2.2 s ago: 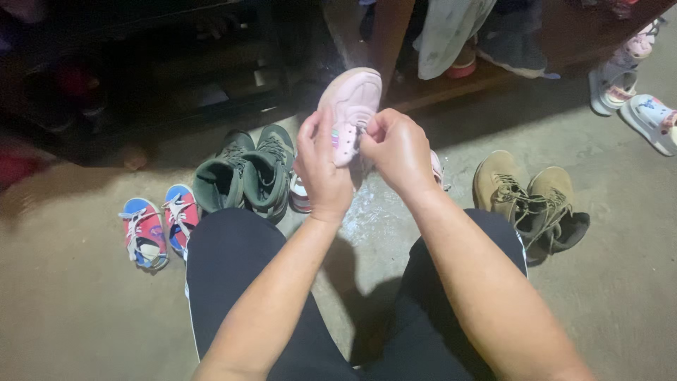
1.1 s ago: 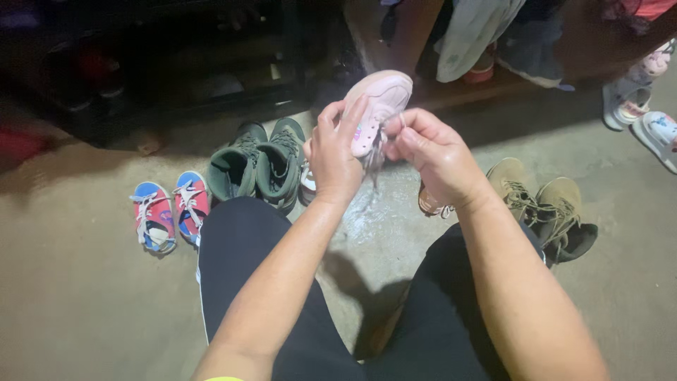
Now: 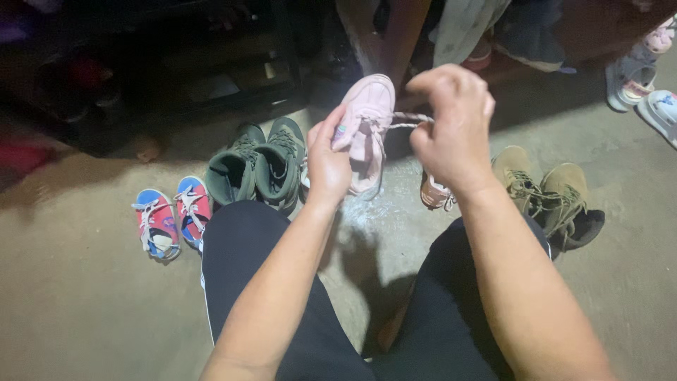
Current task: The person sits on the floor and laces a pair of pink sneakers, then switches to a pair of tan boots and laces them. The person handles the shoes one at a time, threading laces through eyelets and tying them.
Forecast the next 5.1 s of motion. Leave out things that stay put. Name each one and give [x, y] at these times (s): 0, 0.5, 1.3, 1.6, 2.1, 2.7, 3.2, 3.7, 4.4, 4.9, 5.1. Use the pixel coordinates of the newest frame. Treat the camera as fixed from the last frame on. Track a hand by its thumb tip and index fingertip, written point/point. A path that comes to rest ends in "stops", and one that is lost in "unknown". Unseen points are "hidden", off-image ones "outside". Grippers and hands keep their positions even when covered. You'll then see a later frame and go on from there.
small pink sneaker: [364, 132] [367, 138] [376, 145] [381, 149] [376, 122] [365, 125] [353, 130] [371, 115] [379, 106] [392, 110] [397, 148]
pale pink shoelace: [407, 121] [381, 118] [370, 124] [376, 126] [389, 124] [400, 125] [517, 91] [402, 145] [407, 155] [470, 161] [485, 157]
left hand: [359, 145]/[345, 109] [352, 153]/[351, 110] [364, 146]/[365, 118] [370, 149]/[378, 118] [359, 146]/[368, 107] [357, 133]/[368, 117] [342, 138]/[351, 117] [351, 132]/[377, 109] [360, 124]/[372, 94] [371, 131]/[385, 97] [387, 153]/[380, 132]
right hand: [429, 128]/[416, 97] [385, 139]/[381, 138] [391, 129]/[387, 124] [406, 130]/[406, 129] [392, 127]/[398, 122] [432, 114]/[434, 108] outside [393, 128]/[403, 119] [398, 120]/[412, 118] [458, 131]/[443, 121] [495, 121]/[486, 111]

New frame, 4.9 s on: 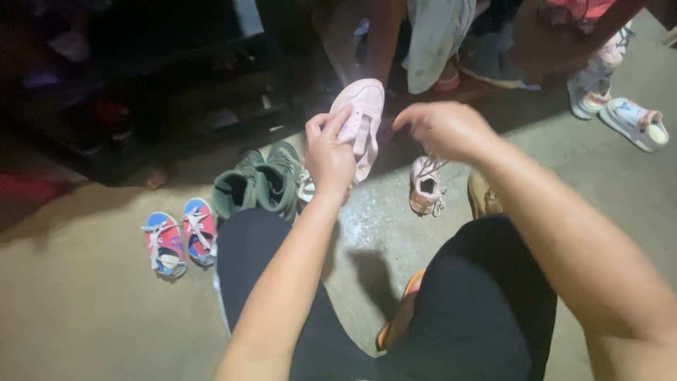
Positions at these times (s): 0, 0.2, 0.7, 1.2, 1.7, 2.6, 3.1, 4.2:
small pink sneaker: [357, 125] [370, 161] [384, 184] [391, 186] [399, 193] [402, 193] [403, 193] [400, 206]
small pink sneaker: [425, 185] [425, 185] [425, 185] [425, 185] [427, 192] [428, 195] [428, 195] [430, 205]
pale pink shoelace: [434, 162] [448, 158] [453, 180] [494, 160] [450, 197] [447, 192] [445, 211] [445, 211]
left hand: [341, 146]/[349, 114] [362, 166]/[353, 148] [381, 187]/[376, 173] [418, 220]/[420, 197] [423, 222]/[422, 214] [433, 230]/[435, 208] [420, 224]/[412, 203] [372, 227]/[364, 216]
right hand: [417, 136]/[404, 129] [450, 124]/[442, 117] [466, 152]/[460, 151] [533, 107]/[526, 108] [460, 177]/[457, 175] [445, 200]/[455, 190] [458, 207]/[462, 207] [433, 204]/[433, 196]

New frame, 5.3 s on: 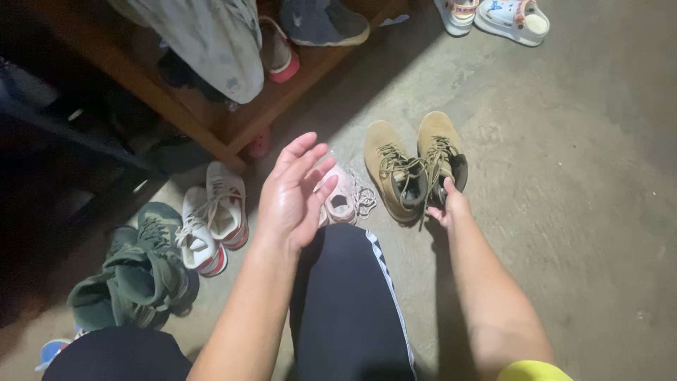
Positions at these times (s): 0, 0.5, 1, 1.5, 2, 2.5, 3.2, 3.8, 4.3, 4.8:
tan boot: [442, 159] [521, 102] [641, 30] [612, 16] [583, 54] [533, 60] [507, 72] [460, 108] [461, 112] [450, 101]
olive-tan boot lace: [436, 164] [515, 105] [617, 46] [579, 69] [539, 77] [516, 79] [539, 73] [467, 117] [468, 141] [460, 135]
left hand: [309, 156]/[310, 141] [437, 170]/[449, 151] [557, 159]/[554, 132] [543, 106]/[572, 91] [430, 58]/[534, 62] [425, 66]/[505, 64] [465, 74]/[521, 84] [413, 92]/[469, 92] [433, 113]/[450, 102] [431, 113]/[451, 101]
right hand: [445, 182]/[439, 188] [492, 178]/[518, 165] [584, 210]/[591, 172] [494, 212]/[535, 182] [422, 204]/[436, 177] [502, 124]/[515, 122] [509, 95]/[524, 103] [485, 129]/[491, 111] [466, 146]/[466, 152] [469, 123]/[471, 151]

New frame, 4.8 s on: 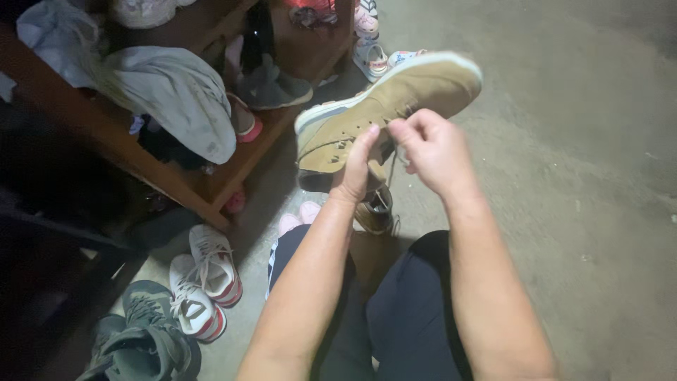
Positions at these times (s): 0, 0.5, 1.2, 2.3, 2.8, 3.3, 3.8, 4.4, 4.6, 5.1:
tan boot: [383, 116] [376, 110] [371, 113] [350, 105] [374, 111] [356, 122] [350, 115] [345, 115] [346, 116] [356, 109]
olive-tan boot lace: [394, 129] [384, 122] [389, 127] [431, 118] [404, 121] [381, 136] [403, 160] [371, 132] [377, 138] [365, 116]
left hand: [373, 128]/[383, 121] [355, 125]/[367, 119] [372, 122]/[374, 117] [360, 129]/[360, 121] [388, 147]/[385, 139] [376, 128]/[370, 119] [360, 127]/[352, 107] [361, 127]/[355, 114] [356, 123]/[351, 114] [325, 117]/[349, 103]
right hand: [397, 126]/[403, 143] [435, 145]/[424, 156] [399, 117]/[398, 115] [488, 137]/[484, 140] [436, 120]/[444, 107] [384, 120]/[388, 113] [442, 114]/[433, 113] [375, 124]/[381, 125] [397, 110]/[396, 110] [396, 122]/[388, 117]

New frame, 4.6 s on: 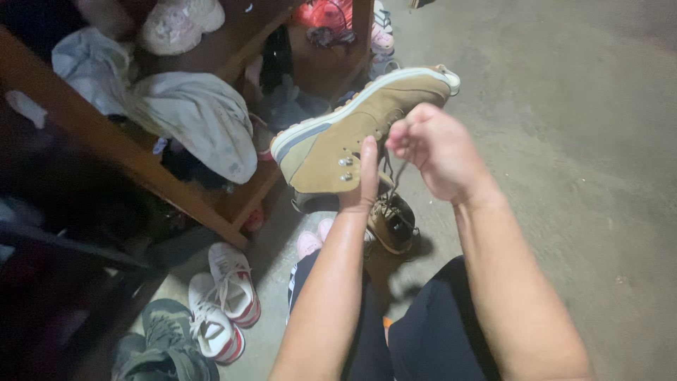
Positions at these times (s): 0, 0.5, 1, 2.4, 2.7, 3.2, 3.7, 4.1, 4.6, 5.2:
tan boot: [360, 132] [370, 125] [384, 129] [388, 139] [393, 141] [381, 134] [378, 153] [387, 142] [375, 143] [375, 141]
olive-tan boot lace: [394, 157] [379, 133] [391, 135] [397, 139] [404, 133] [381, 134] [394, 151] [394, 144] [390, 138] [395, 153]
left hand: [370, 140]/[364, 130] [338, 135]/[362, 119] [356, 137]/[379, 127] [366, 141]/[383, 135] [374, 142]/[389, 143] [346, 143]/[370, 138] [374, 144]/[390, 142] [362, 143]/[379, 142] [355, 142]/[372, 137] [347, 141]/[366, 136]
right hand: [414, 127]/[413, 128] [412, 139]/[403, 133] [401, 133]/[409, 130] [412, 144]/[414, 143] [419, 129]/[422, 130] [425, 138]/[427, 127] [407, 113]/[409, 122] [472, 61]/[480, 51] [411, 124]/[412, 124] [440, 125]/[436, 129]

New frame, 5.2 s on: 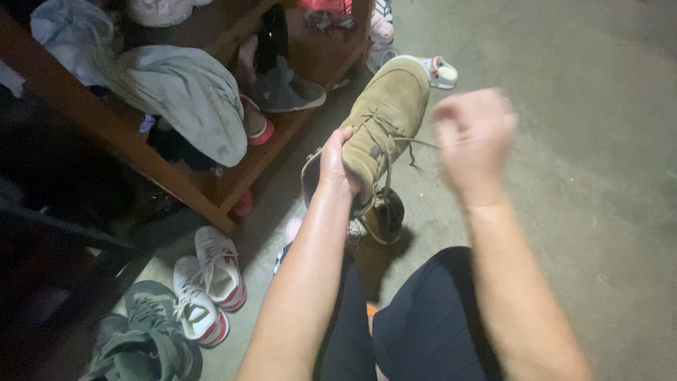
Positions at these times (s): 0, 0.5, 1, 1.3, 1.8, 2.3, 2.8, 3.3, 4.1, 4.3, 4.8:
tan boot: [377, 129] [378, 128] [368, 121] [374, 126] [383, 128] [373, 136] [376, 133] [424, 125] [386, 138] [396, 136] [374, 139]
olive-tan boot lace: [397, 141] [391, 135] [398, 131] [385, 132] [391, 135] [392, 132] [398, 132] [433, 135] [415, 153] [435, 159] [492, 145]
left hand: [348, 127]/[367, 123] [347, 127]/[370, 125] [338, 125]/[359, 118] [331, 124]/[371, 121] [345, 114]/[378, 117] [365, 122]/[380, 116] [363, 121]/[381, 119] [394, 125]/[416, 129] [390, 134]/[400, 122] [406, 139]/[410, 128] [368, 131]/[378, 119]
right hand: [444, 114]/[441, 118] [406, 140]/[412, 138] [460, 125]/[468, 107] [397, 138]/[400, 129] [441, 148]/[414, 131] [392, 121]/[392, 118] [409, 140]/[418, 143] [448, 136]/[444, 154] [483, 142]/[490, 127] [437, 144]/[448, 131] [624, 151]/[616, 150]

